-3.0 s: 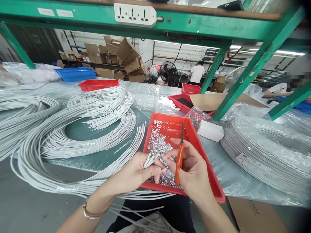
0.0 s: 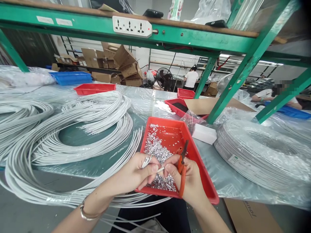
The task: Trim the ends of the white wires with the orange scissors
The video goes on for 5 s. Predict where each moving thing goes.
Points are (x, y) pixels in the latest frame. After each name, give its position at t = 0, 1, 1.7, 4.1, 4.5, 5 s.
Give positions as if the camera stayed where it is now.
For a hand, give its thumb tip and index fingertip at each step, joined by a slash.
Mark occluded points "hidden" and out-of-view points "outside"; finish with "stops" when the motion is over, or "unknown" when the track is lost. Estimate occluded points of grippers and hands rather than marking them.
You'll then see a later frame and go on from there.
orange-handled scissors: (182, 168) (182, 151) (153, 141) hidden (184, 204) (181, 203)
bunch of long white wires: (147, 163) (151, 175) (121, 152) (148, 176) (149, 178) (150, 175)
left hand: (163, 165)/(156, 179) (162, 173)/(168, 176) (128, 152)/(131, 160) (162, 175)/(165, 173) (163, 177)/(166, 178) (164, 178)/(164, 181)
right hand: (161, 164)/(163, 172) (172, 151)/(182, 161) (145, 138)/(145, 140) unknown

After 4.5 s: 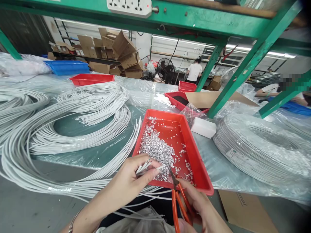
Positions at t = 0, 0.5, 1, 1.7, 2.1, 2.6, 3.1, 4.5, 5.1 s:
orange-handled scissors: (177, 194) (175, 194) (188, 179) (182, 168) (183, 172) (175, 159) (178, 162) (172, 156) (186, 153)
bunch of long white wires: (143, 169) (144, 166) (145, 162) (141, 158) (142, 159) (139, 156) (143, 155) (139, 155) (132, 170)
left hand: (158, 168)/(161, 169) (159, 170)/(158, 172) (156, 162)/(158, 173) (152, 159)/(156, 165) (153, 161)/(155, 171) (153, 158)/(155, 163) (155, 156)/(156, 167) (146, 160)/(146, 164) (126, 178)/(129, 183)
right hand: (176, 215)/(172, 178) (175, 206)/(167, 175) (171, 178)/(165, 173) (160, 161)/(155, 162) (157, 178)/(156, 171) (163, 153)/(161, 169) (164, 153)/(166, 162) (161, 153)/(168, 163) (183, 153)/(185, 158)

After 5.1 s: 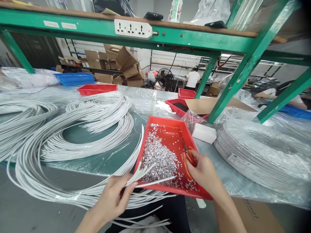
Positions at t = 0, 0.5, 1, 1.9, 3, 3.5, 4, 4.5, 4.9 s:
orange-handled scissors: (188, 158) (229, 182) (197, 165) hidden (185, 202) (185, 201) (189, 197) (195, 183) (180, 191)
bunch of long white wires: (138, 175) (129, 155) (156, 185) (167, 174) (165, 171) (163, 171) (162, 168) (160, 170) (156, 161)
red tray of silvery wire clippings: (170, 156) (167, 156) (157, 146) (159, 144) stops
left hand: (132, 183)/(134, 188) (138, 156)/(141, 161) (151, 179)/(154, 183) (176, 174)/(174, 184) (172, 173)/(170, 182) (173, 177)/(167, 178) (171, 171)/(168, 180) (166, 170)/(168, 177) (164, 164)/(165, 169)
right hand: (184, 158)/(187, 163) (214, 176)/(216, 178) (187, 161)/(188, 160) unknown

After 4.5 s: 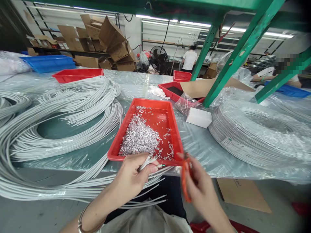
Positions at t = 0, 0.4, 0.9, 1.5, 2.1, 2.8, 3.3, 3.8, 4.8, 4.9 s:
orange-handled scissors: (186, 173) (170, 182) (167, 178) (171, 160) (171, 157) (165, 138) (166, 137) (175, 170) (173, 193) (172, 194)
bunch of long white wires: (147, 163) (142, 154) (141, 153) (139, 154) (139, 157) (129, 149) (130, 152) (140, 164) (141, 169) (141, 168)
left hand: (154, 163)/(156, 169) (152, 156)/(152, 161) (153, 156)/(152, 163) (149, 154)/(150, 163) (148, 156)/(151, 162) (141, 150)/(143, 158) (145, 154)/(143, 156) (149, 163)/(155, 168) (156, 168)/(156, 177) (156, 168)/(157, 176)
right hand: (180, 173)/(174, 160) (172, 199)/(168, 163) (169, 180)/(164, 159) (150, 157)/(152, 162) (149, 159)/(155, 163) (156, 137)/(163, 147) (159, 143)/(161, 133) (163, 175)/(166, 160) (175, 209)/(167, 176) (174, 208)/(167, 175)

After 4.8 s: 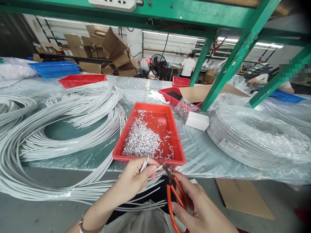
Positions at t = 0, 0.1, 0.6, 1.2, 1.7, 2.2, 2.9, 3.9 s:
orange-handled scissors: (173, 189) (173, 189) (180, 173) (178, 167) (179, 162) (177, 160) (176, 143) (171, 188)
left hand: (158, 164)/(158, 173) (158, 165)/(159, 172) (155, 161)/(154, 170) (154, 163)/(160, 164) (152, 158)/(155, 162) (153, 159)/(153, 171) (143, 173)/(146, 177) (149, 170)/(150, 175)
right hand: (175, 202)/(168, 173) (175, 202)/(168, 172) (163, 170)/(165, 164) (161, 163)/(163, 164) (160, 160)/(163, 155) (156, 162)/(163, 163) (174, 147)/(171, 138) (172, 199)/(164, 171)

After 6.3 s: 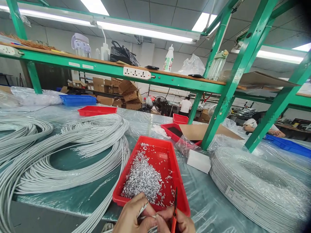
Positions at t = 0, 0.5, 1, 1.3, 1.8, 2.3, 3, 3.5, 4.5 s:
orange-handled scissors: hidden (176, 216) (176, 219) (173, 187) outside outside outside outside (160, 231)
bunch of long white wires: (143, 209) (141, 214) (141, 215) (146, 225) (136, 208) (137, 207) (136, 206) (133, 211) (129, 209)
left hand: (155, 214)/(151, 224) (155, 212)/(148, 231) (158, 220)/outside (155, 223)/(159, 231) (146, 206)/(145, 211) (147, 207)/(148, 210) (147, 205)/(147, 220) (144, 208)/(147, 215) (141, 204)/(143, 209)

